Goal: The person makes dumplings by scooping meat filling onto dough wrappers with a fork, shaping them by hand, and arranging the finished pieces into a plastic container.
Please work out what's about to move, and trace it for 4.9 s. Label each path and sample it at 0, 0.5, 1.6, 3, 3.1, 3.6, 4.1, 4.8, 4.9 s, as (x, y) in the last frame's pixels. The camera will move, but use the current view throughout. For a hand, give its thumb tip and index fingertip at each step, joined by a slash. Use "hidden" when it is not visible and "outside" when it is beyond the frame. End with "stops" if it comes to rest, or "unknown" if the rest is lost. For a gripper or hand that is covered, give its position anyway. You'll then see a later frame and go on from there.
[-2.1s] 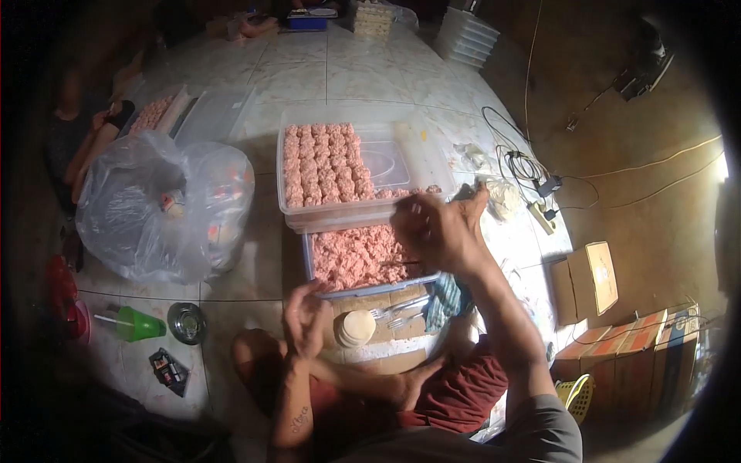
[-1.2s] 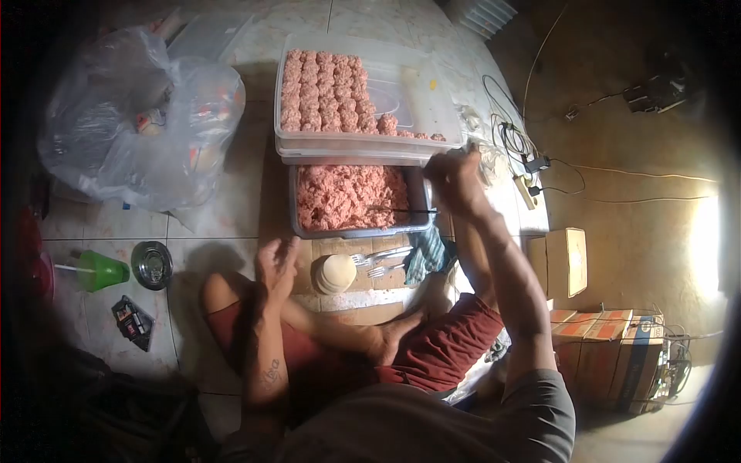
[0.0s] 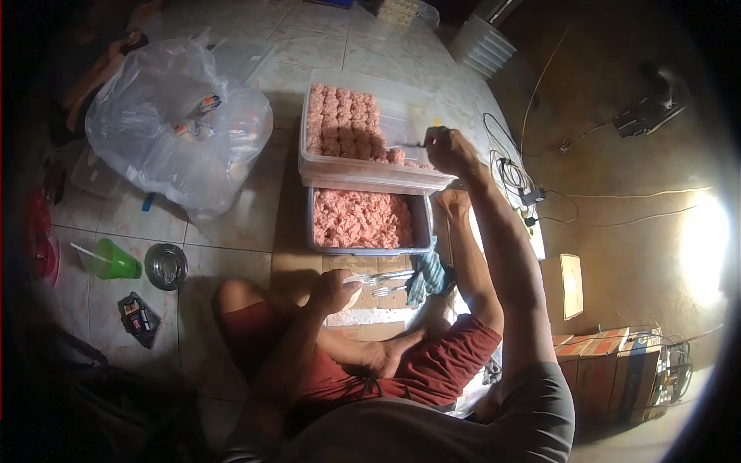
metal fork: (417, 145) (425, 146) (420, 125) (342, 237) (345, 232) (395, 221) (377, 271) (368, 286) (351, 301)
dumpling wrapper with meat filling: (351, 289) (351, 289) (351, 289) (346, 286) (347, 286) (354, 259) (352, 263) (345, 272) (337, 275)
left hand: (360, 285)/(351, 279) (354, 280)/(347, 277) (351, 282)/(340, 275) (352, 283)/(343, 275) (352, 284)/(342, 276) (330, 240)/(357, 242) (307, 237)/(357, 231) (298, 260)/(343, 240) (289, 259)/(337, 242)
right hand: (430, 142)/(429, 148) (442, 151)/(437, 151) (421, 120)/(423, 125) (356, 225)/(360, 226) (355, 229)/(359, 231) (405, 225)/(401, 222) (394, 287)/(385, 271) (379, 304)/(372, 294) (371, 309)/(365, 302)

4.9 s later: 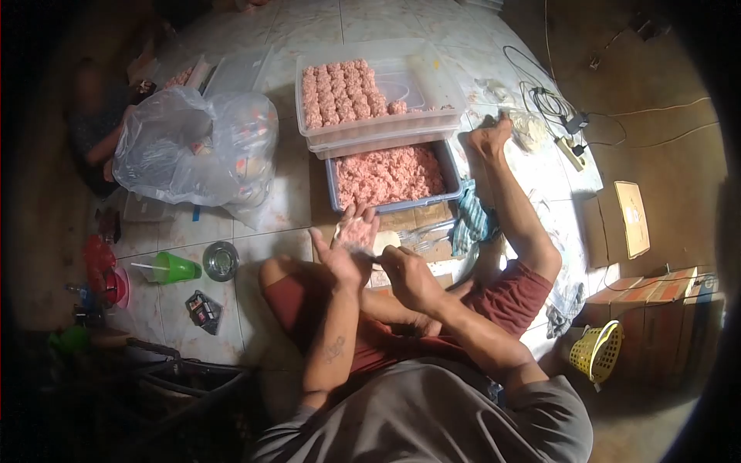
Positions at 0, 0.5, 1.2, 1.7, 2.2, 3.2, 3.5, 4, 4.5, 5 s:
metal fork: (367, 256) (405, 237) (415, 233) (415, 244) (414, 248) (394, 245) (401, 256) (406, 198) (410, 256) (408, 222)
dumpling wrapper with meat filling: (354, 234) (365, 247) (364, 234) (363, 232) (364, 236) (372, 232) (363, 243) (378, 263) (383, 248) (371, 257)
left hand: (308, 227)/(354, 203) (329, 226)/(371, 218) (381, 240)/(369, 228) (393, 239)/(376, 226) (397, 246)/(370, 222) (407, 229)/(380, 219) (392, 250)/(376, 239) (403, 282)/(389, 260) (403, 250)/(388, 243) (401, 276)/(386, 256)
right hand: (392, 262)/(385, 256) (422, 246)/(419, 238) (420, 247)/(410, 251) (420, 260)/(408, 260) (422, 262)/(411, 262) (405, 261)/(401, 251) (431, 268)/(425, 260) (416, 212)/(414, 219) (438, 268)/(435, 265) (413, 232)/(412, 230)

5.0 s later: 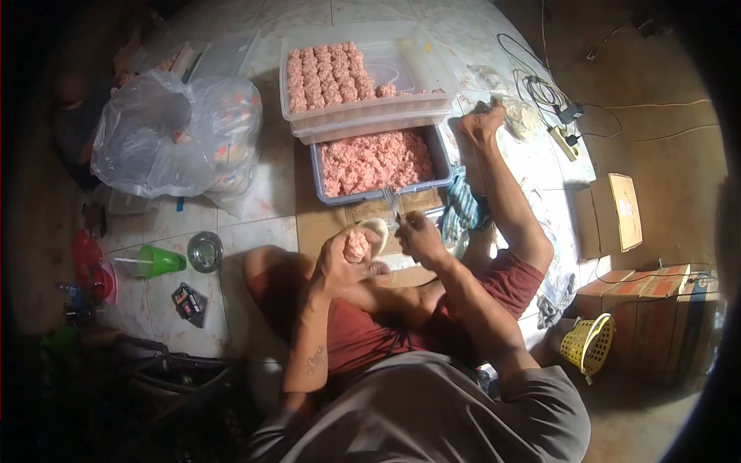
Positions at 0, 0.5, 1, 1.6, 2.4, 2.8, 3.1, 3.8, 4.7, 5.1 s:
metal fork: (396, 210) (380, 242) (398, 230) (430, 165) hidden hidden hidden hidden (358, 160) (342, 167)
dumpling wrapper with meat filling: (357, 247) (363, 239) (352, 242) (346, 253) (389, 57) (385, 80) stops
left hand: (389, 266)/(373, 246) (388, 252)/(379, 237) (387, 250)/(368, 239) (375, 263)/(357, 250) (393, 245)/(392, 229) (386, 246)/(381, 227) (386, 245)/(383, 227) (384, 238)/(381, 225) (367, 233)/(366, 231) (378, 224)/(374, 228)
right hand: (401, 220)/(401, 217) (415, 255)/(400, 247) (429, 253)/(422, 244) (445, 186)/(442, 181) (380, 51)/(375, 53) (389, 72)/(381, 70) (376, 68)/(376, 71) (420, 66)/(416, 67) (376, 152)/(380, 149) (351, 168)/(355, 165)

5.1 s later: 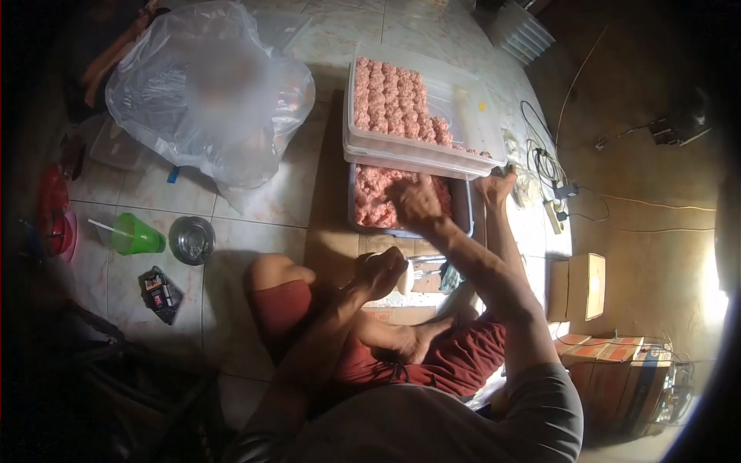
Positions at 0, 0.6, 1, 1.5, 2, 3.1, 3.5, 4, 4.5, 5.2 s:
metal fork: (383, 199) (386, 209) (420, 231) (426, 276) (417, 277) (443, 265) (432, 257) (431, 280) (428, 281) (415, 276)
dumpling wrapper with meat filling: (396, 272) (390, 271) (390, 233) (359, 253) (379, 279) (409, 295) (382, 263) (376, 255) (382, 257) (387, 255)
left hand: (406, 265)/(397, 267) (408, 276)/(402, 280) (341, 211)/(398, 207) (323, 236)/(375, 221) (352, 240)/(407, 257) (398, 250)/(432, 255) (408, 281)/(413, 254) (415, 272)/(398, 254) (422, 278)/(408, 260) (421, 272)/(412, 255)
right hand: (393, 203)/(397, 200) (397, 203)/(395, 204) (433, 240)/(429, 236) (443, 293)/(436, 287) (441, 295)/(425, 281) (437, 294)/(425, 283) (442, 273)/(430, 272) (436, 293)/(426, 289) (432, 299)/(422, 296) (428, 293)/(419, 288)

